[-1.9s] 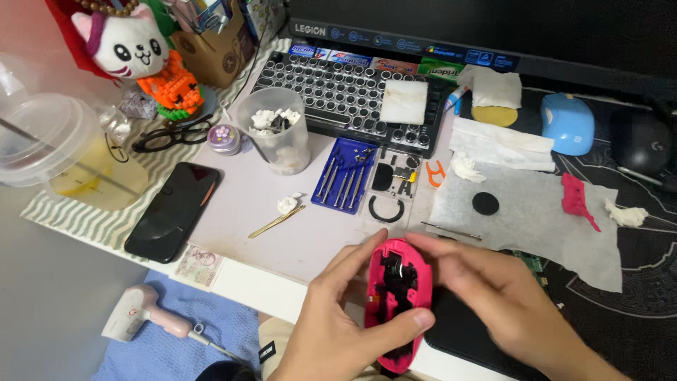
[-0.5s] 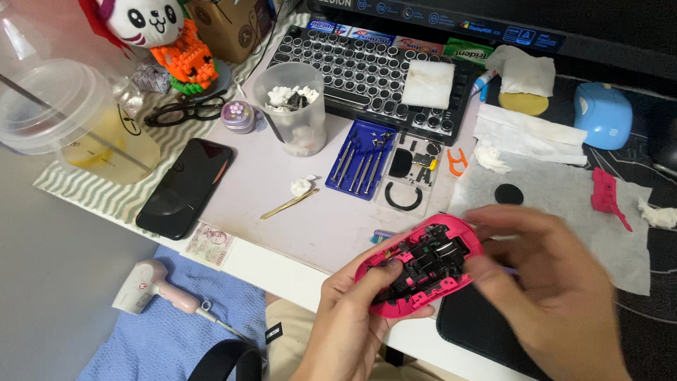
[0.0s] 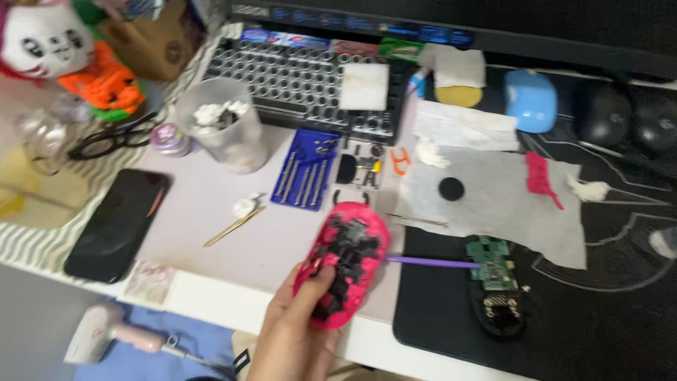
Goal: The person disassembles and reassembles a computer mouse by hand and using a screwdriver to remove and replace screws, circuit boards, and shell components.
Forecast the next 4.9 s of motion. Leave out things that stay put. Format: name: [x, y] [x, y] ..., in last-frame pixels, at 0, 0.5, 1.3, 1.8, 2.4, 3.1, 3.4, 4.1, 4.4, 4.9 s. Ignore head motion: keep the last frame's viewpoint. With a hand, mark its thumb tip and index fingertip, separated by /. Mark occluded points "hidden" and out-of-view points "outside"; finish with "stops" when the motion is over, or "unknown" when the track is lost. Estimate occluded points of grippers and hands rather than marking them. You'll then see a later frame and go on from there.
pink mouse top shell: [342, 265] [326, 256] [322, 256] [319, 261] [298, 270] [298, 276] [294, 280] [295, 283] [309, 290] [322, 294]
pink mouse button piece: [541, 177] [541, 177] [535, 177] [452, 197] [364, 228] [372, 227] [377, 227] [376, 227] [379, 219] [367, 235]
left hand: [350, 263]/[363, 232] [344, 254]/[354, 222] [319, 270]/[325, 221] [315, 267]/[323, 222] [342, 324]/[319, 223] [329, 335]/[304, 220] [319, 357]/[302, 223] [318, 355]/[307, 226] [313, 334]/[335, 239] [325, 310]/[360, 256]

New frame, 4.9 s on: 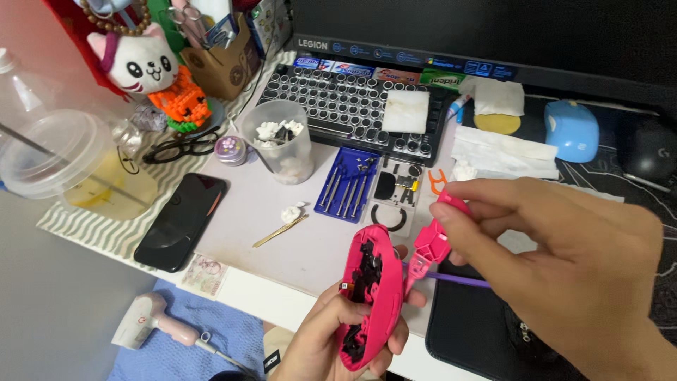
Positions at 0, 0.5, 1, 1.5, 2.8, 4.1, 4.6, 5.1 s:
pink mouse top shell: [371, 297] [381, 289] [374, 293] [363, 291] [352, 275] [349, 274] [361, 282] [368, 298]
pink mouse button piece: [432, 240] [436, 224] [428, 213] [426, 215] [403, 220] hidden hidden hidden
left hand: [376, 310]/[407, 266] [378, 293]/[388, 239] [357, 299]/[379, 238] [350, 302]/[377, 252] [343, 283]/[360, 232] [343, 281]/[353, 233] [368, 302]/[378, 253] [374, 317]/[381, 272]
right hand: [441, 199]/[453, 194] [450, 200]/[448, 190] [432, 194]/[434, 188] [429, 198]/[428, 189] [403, 234]/[410, 208] [400, 252]/[385, 230] [405, 252]/[391, 221] [407, 251]/[385, 226]

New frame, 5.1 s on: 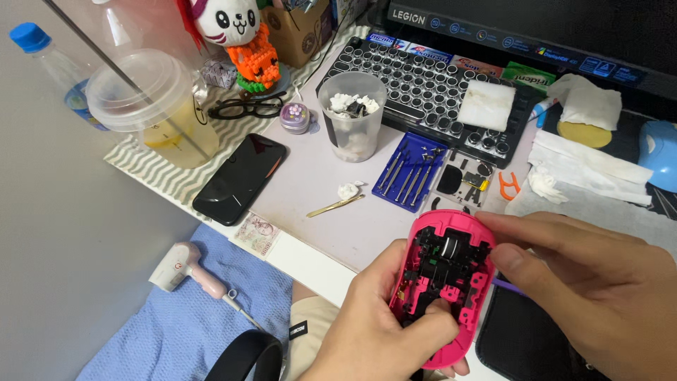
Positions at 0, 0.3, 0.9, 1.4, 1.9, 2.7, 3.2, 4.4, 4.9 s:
pink mouse top shell: [444, 287] [450, 291] [454, 290] [433, 258] [428, 288] [431, 294] [432, 314] [453, 272] [447, 266]
pink mouse button piece: hidden hidden hidden hidden [453, 271] [451, 269] [457, 293] hidden hidden
left hand: [452, 307]/[461, 264] [459, 303]/[468, 247] [458, 339]/[473, 246] [419, 275]/[435, 218] [384, 262]/[415, 231] [390, 262]/[420, 227] [396, 282]/[434, 257] [426, 270]/[465, 242] [424, 264]/[459, 239]
right hand: [499, 248]/[474, 216] [503, 252]/[481, 216] [507, 244]/[486, 212] [484, 261]/[473, 232] [474, 275]/[477, 267] [445, 343]/[444, 299] [463, 378]/[430, 342] [513, 229]/[487, 241] [500, 243]/[480, 221]

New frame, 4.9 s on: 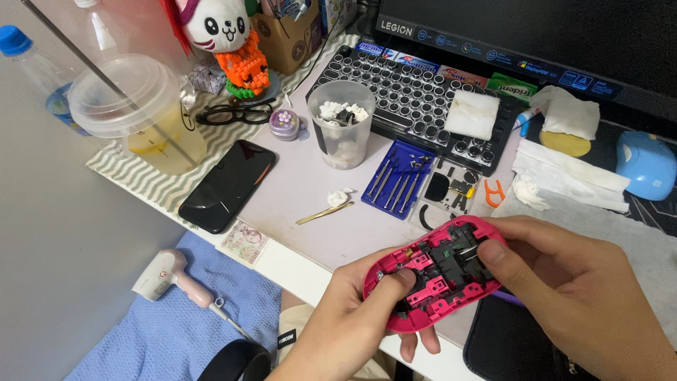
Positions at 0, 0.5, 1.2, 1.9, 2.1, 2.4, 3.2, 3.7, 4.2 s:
pink mouse top shell: [435, 274] [442, 287] [427, 292] [412, 325] [409, 331] [417, 343] [447, 276] [439, 276] [440, 273]
pink mouse button piece: hidden hidden hidden [433, 312] [432, 319] [439, 331] hidden hidden hidden
left hand: [412, 272]/[446, 246] [434, 314]/[448, 258] [438, 315]/[427, 248] [373, 293]/[397, 251] [372, 312]/[404, 264] [381, 315]/[413, 277] [423, 283]/[443, 240] [405, 276]/[419, 256] [418, 275]/[425, 249]
right hand: [486, 250]/[467, 229] [484, 264]/[464, 232] [460, 315]/[453, 251] [444, 359]/[457, 351] [454, 365]/[422, 326] outside/[430, 326] [482, 261]/[473, 213] [476, 271]/[465, 222] [479, 264]/[467, 213]

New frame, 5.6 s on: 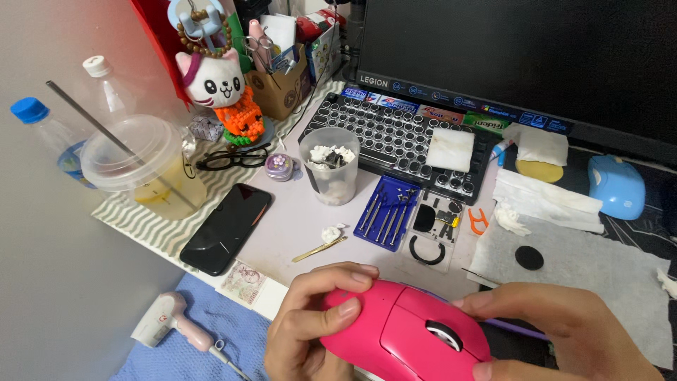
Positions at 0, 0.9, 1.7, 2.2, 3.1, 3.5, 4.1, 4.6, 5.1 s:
pink mouse top shell: [405, 331] [410, 337] [368, 279] [380, 291] [422, 323] [437, 337] [425, 322] [415, 317] [371, 305]
pink mouse button piece: [442, 314] [445, 319] [394, 253] [377, 231] [427, 257] [439, 283] hidden hidden hidden
thin metal precision screwdriver: [481, 277] [481, 277] [481, 277] [482, 273] [467, 241] [493, 259] [516, 269] [508, 278] [522, 235]
left hand: [363, 308]/[354, 309] [374, 316]/[360, 316] [372, 291]/[377, 271] [388, 297]/[389, 270] [418, 332]/[431, 291] [416, 342]/[436, 311] [401, 309]/[416, 293] [397, 300]/[407, 292] [359, 293]/[372, 280]
right hand: outside/[479, 307] outside/[475, 369] [519, 259]/[512, 262] [495, 283]/[498, 287] [444, 252]/[426, 266] [456, 276]/[479, 315] [482, 285]/[462, 299] [473, 298]/[449, 287] [538, 252]/[509, 232]

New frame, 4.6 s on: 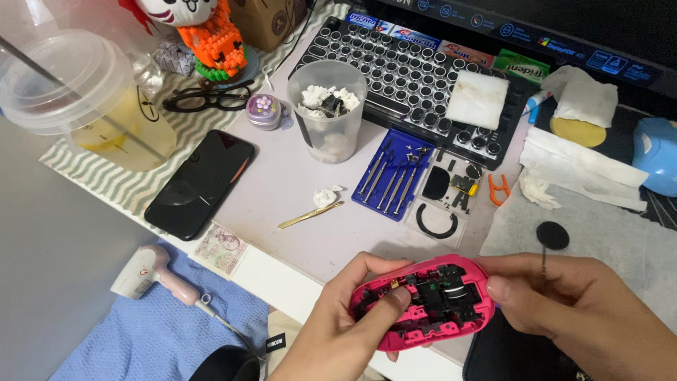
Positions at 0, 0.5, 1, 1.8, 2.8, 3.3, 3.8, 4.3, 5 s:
pink mouse top shell: [422, 302] [370, 286] [362, 255] [365, 254] [377, 253] stops
thin metal precision screwdriver: [544, 267] [572, 218] [538, 205] [541, 220] [604, 177] [473, 186] [477, 212] [486, 262] [556, 304]
tiny dark screw: hidden hidden hidden hidden hidden hidden hidden [458, 257] [474, 316]
left hand: [405, 287]/[417, 276] [358, 272]/[374, 255] [350, 246]/[359, 227] [353, 243]/[356, 219] [386, 307]/[360, 203] [315, 263]/[318, 213] [268, 242]/[303, 217] [445, 264]/[441, 237] [469, 308]/[473, 321]
right hand: [492, 282]/[462, 266] [582, 236]/[544, 207] [546, 226]/[539, 215] [550, 244]/[548, 223] [578, 185]/[543, 184] [478, 201]/[490, 214] [473, 202]/[479, 202] [465, 251]/[465, 271] [525, 323]/[483, 315]

